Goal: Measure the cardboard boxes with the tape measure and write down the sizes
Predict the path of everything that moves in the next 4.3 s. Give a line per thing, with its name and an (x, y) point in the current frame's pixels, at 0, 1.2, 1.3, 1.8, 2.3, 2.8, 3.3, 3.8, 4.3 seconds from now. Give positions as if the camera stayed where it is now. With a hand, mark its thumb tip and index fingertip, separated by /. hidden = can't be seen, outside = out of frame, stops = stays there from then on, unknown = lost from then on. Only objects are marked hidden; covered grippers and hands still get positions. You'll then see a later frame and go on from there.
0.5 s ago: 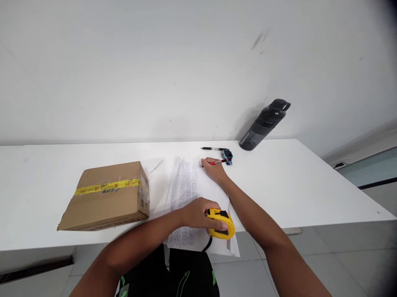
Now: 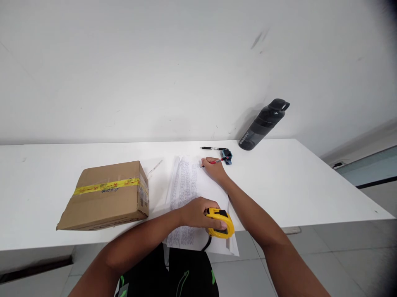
yellow tape measure: (220, 223) (173, 259) (158, 258) (123, 232) (149, 184) (135, 242) (98, 231) (113, 228) (114, 183)
red pen: (214, 162) (183, 166) (183, 166) (183, 166) (183, 166) (183, 166) (183, 166) (183, 166) hidden
small cardboard box with yellow tape: (106, 195) (106, 195) (106, 195) (106, 195) (106, 195) (106, 195) (106, 195) (106, 195) (106, 206)
left hand: (229, 231)/(217, 222) outside/(175, 238) outside/(157, 234) (4, 250)/(39, 231) (87, 203)/(83, 206) (65, 173)/(64, 188) (117, 173)/(115, 182) (108, 172)/(111, 182) (47, 200)/(75, 194)
right hand: (203, 160)/(206, 168) (197, 202)/(175, 176) (192, 252)/(160, 196) (122, 258)/(122, 215) (143, 201)/(151, 183) (121, 287)/(115, 247) (61, 269)/(84, 222) (83, 266)/(91, 225) (98, 202)/(120, 164)

